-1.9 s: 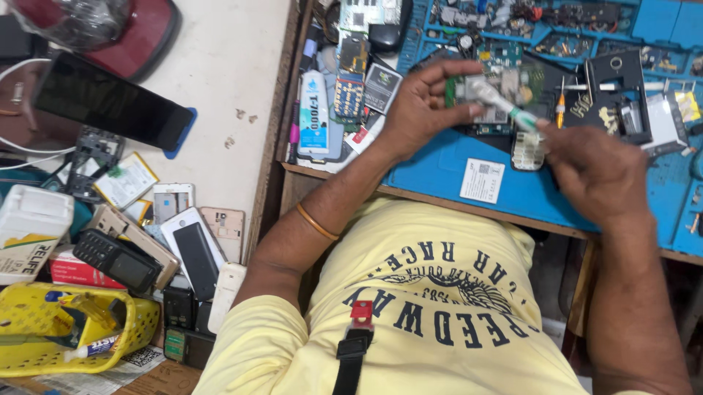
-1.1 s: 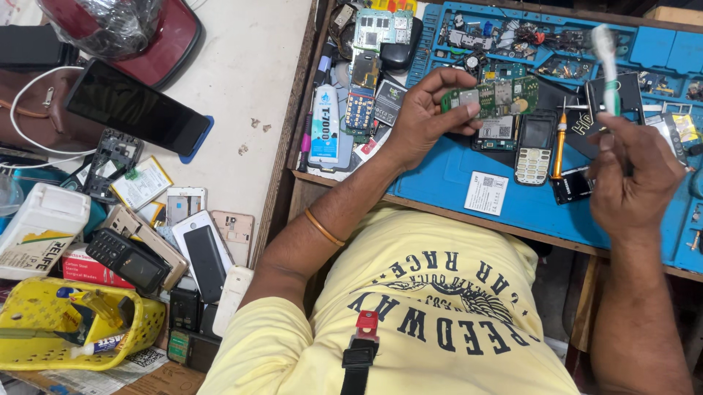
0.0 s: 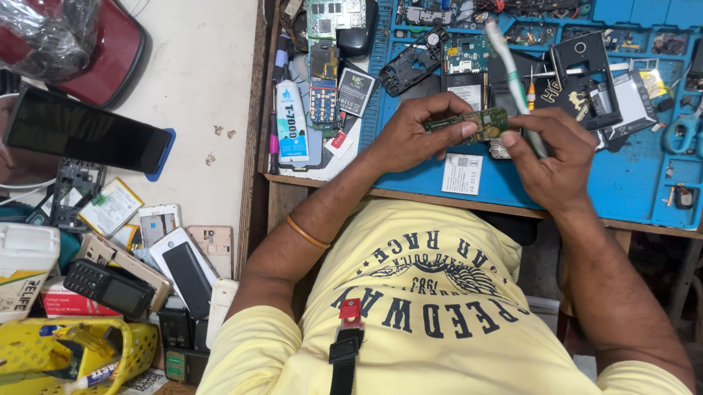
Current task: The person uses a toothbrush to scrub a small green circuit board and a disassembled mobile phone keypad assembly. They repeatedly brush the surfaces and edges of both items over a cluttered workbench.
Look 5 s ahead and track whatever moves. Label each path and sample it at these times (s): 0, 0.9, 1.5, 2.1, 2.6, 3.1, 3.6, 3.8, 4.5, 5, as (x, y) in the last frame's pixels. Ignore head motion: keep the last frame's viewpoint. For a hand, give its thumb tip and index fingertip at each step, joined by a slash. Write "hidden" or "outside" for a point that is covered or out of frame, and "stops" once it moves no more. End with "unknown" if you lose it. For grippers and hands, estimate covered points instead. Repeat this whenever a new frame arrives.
white and green toothbrush: (516, 86) (541, 78) (537, 89) (538, 88) (539, 84) (537, 85) (522, 92) (522, 96) (512, 85) (502, 94)
green phone circuit board with keypad and screen: (470, 125) (470, 111) (468, 107) (463, 101) (452, 67) (457, 61) (447, 53) (445, 56) (457, 65) (459, 52)
left hand: (471, 131)/(474, 123) (470, 116)/(475, 107) (472, 112)/(474, 102) (467, 104)/(471, 97) (450, 82)/(452, 62) (451, 89)/(447, 49) (442, 78)/(438, 40) (439, 76)/(438, 40) (442, 76)/(448, 46) (427, 65)/(443, 38)
right hand: (502, 134)/(513, 123) (525, 119)/(534, 114) (521, 129)/(530, 123) (524, 127)/(531, 121) (525, 127)/(530, 122) (542, 119)/(553, 94) (533, 121)/(539, 97) (532, 121)/(540, 96) (528, 120)/(523, 98) (524, 126)/(515, 103)

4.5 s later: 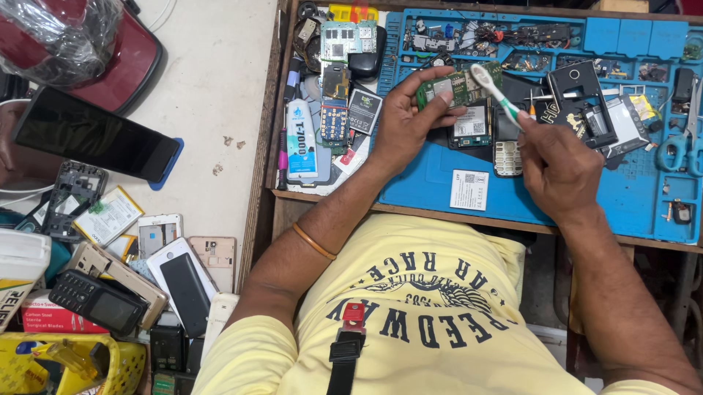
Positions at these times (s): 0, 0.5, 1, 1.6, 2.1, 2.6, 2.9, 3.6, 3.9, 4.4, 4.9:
white and green toothbrush: (507, 105) (498, 114) (502, 110) (512, 102) (547, 90) (547, 97) (540, 101) (546, 105) (536, 107) (543, 102) (531, 101)
green phone circuit board with keypad and screen: (459, 87) (461, 76) (462, 75) (471, 79) (481, 79) (487, 125) (488, 132) (491, 127) (488, 130) (475, 106) (478, 113)
left hand: (446, 95)/(451, 71) (433, 84)/(446, 63) (432, 83)/(445, 63) (434, 86)/(455, 66) (437, 87)/(458, 71) (457, 111)/(476, 102) (458, 114)/(476, 106) (471, 142)/(478, 90) (472, 149)/(480, 99) (466, 135)/(450, 95) (475, 147)/(446, 123)
right hand: (522, 138)/(518, 117) (518, 144)/(511, 121) (523, 142)/(517, 132) (522, 133)/(519, 111) (555, 124)/(560, 100) (514, 155)/(540, 120) (504, 161)/(532, 124) (499, 165)/(532, 132) (495, 164)/(523, 129) (517, 147)/(530, 124) (512, 147)/(519, 119)

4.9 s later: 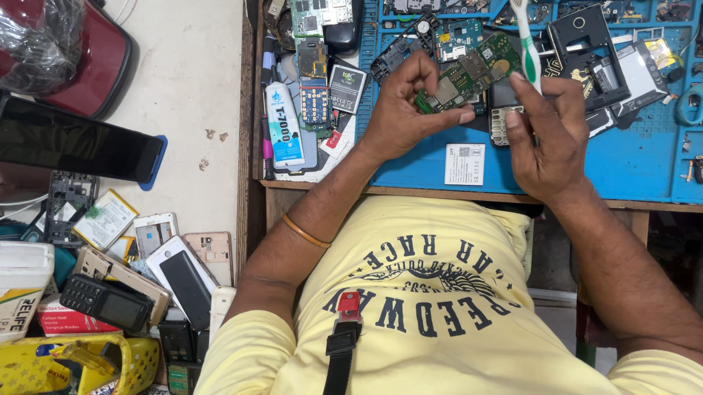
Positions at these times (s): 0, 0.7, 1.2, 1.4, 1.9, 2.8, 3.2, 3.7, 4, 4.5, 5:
white and green toothbrush: (529, 57) (505, 69) (548, 47) (524, 54) (527, 56) (482, 94) (511, 73) (508, 74) (494, 82) (487, 82) (497, 78)
green phone circuit board with keypad and screen: (469, 77) (471, 73) (491, 94) (491, 98) (482, 98) (453, 83) (431, 65) (432, 63) (436, 67) (445, 80) (445, 92)
left hand: (468, 116)/(433, 92) (460, 99)/(442, 93) (472, 118)/(462, 96) (473, 121)/(466, 96) (469, 119)/(467, 71) (451, 89)/(430, 21) (433, 68)/(419, 18) (432, 66)/(419, 16) (437, 76)/(433, 22) (440, 87)/(446, 37) (443, 90)/(451, 45)
right hand: (511, 112)/(516, 79) (502, 120)/(496, 106) (519, 102)/(526, 82) (508, 115)/(511, 106) (520, 103)/(513, 107) (478, 134)/(480, 124) (520, 106)/(521, 71) (515, 106)/(521, 79) (520, 104)/(512, 88) (520, 103)/(503, 88) (520, 102)/(517, 83)

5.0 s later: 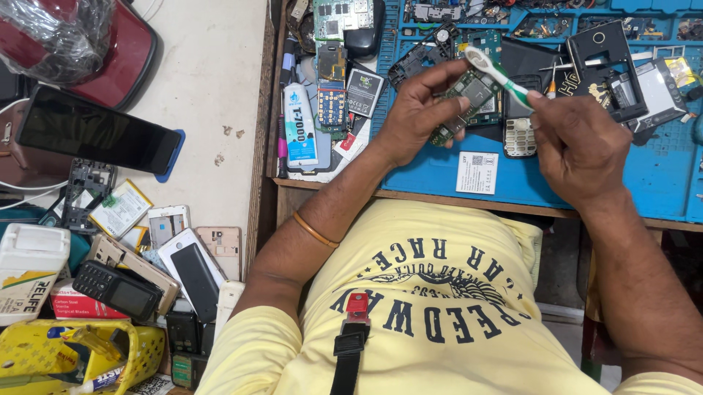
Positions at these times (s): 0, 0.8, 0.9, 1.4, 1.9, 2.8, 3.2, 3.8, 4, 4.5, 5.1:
white and green toothbrush: (516, 91) (501, 99) (497, 104) (492, 112) (496, 102) (513, 90) (564, 63) (531, 71) (532, 73) (530, 78) (552, 81)
green phone circuit board with keypad and screen: (464, 102) (460, 91) (463, 96) (457, 87) (457, 89) (457, 97) (456, 93) (483, 114) (486, 115) (485, 116) (501, 125)
left hand: (463, 101)/(472, 57) (453, 95)/(467, 49) (456, 98)/(470, 49) (452, 93)/(462, 43) (450, 98)/(463, 46) (452, 99)/(463, 49) (444, 80)/(467, 55) (497, 140)/(504, 94) (496, 139)/(504, 90) (492, 143)/(500, 93) (489, 134)/(502, 102)
right hand: (538, 116)/(536, 96) (527, 128)/(520, 108) (517, 130)/(515, 111) (511, 137)/(509, 118) (522, 129)/(513, 106) (544, 117)/(527, 104) (562, 110)/(554, 94) (529, 122)/(523, 122) (527, 125)/(524, 125) (524, 126)/(526, 128) (532, 121)/(537, 121)

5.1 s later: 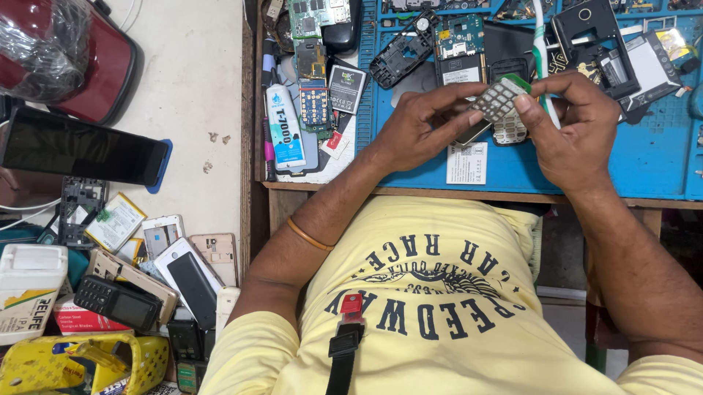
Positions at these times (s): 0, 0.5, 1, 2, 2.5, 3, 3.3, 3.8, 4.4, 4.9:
white and green toothbrush: (540, 57) (503, 59) (490, 45) (515, 61) (491, 74) (522, 63) (517, 80) (522, 85) (496, 87) (487, 90)
green phone circuit board with keypad and screen: (490, 108) (489, 110) (485, 103) (457, 98) (451, 78) (483, 75) (490, 73) (495, 86) (472, 109) (465, 117)
left hand: (477, 118)/(488, 83) (475, 119)/(477, 109) (465, 105)/(468, 109) (467, 98)/(456, 52) (459, 91)/(431, 23) (471, 119)/(457, 41) (464, 106)/(468, 65) (468, 112)/(474, 92) (461, 89)/(468, 82) (455, 84)/(465, 78)
right hand: (521, 101)/(528, 101) (506, 114)/(508, 114) (504, 118)/(504, 121) (504, 118)/(506, 101) (487, 126)/(486, 115) (505, 110)/(506, 113) (501, 114)/(504, 116) (506, 110)/(507, 114) (486, 127)/(491, 123) (481, 135)/(489, 127)

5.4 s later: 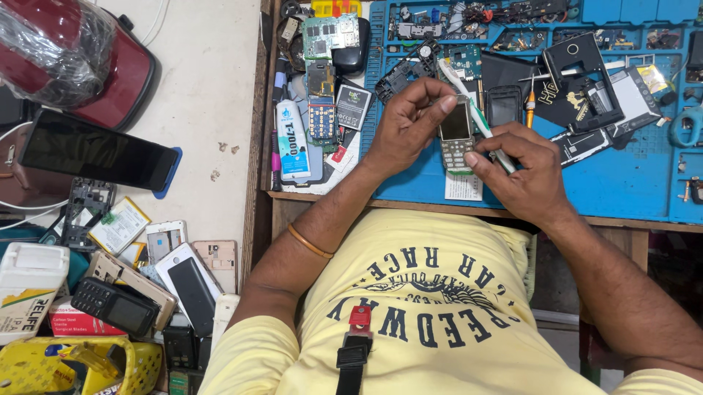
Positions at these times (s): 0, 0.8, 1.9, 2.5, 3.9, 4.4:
white and green toothbrush: (478, 116) (471, 117) (509, 120) (510, 114) (510, 109) (498, 55)
green phone circuit board with keypad and screen: (457, 136) (452, 133) (488, 93) (489, 90) (488, 102) (496, 106)
left hand: (448, 104)/(451, 104) (445, 99)/(451, 99) (464, 129)/(472, 98) (462, 126)/(470, 93) (466, 126)/(474, 114) (468, 132)/(479, 119)
right hand: (471, 159)/(479, 150) (466, 162)/(474, 153) (495, 140)/(494, 141) (498, 136)/(497, 138) stops

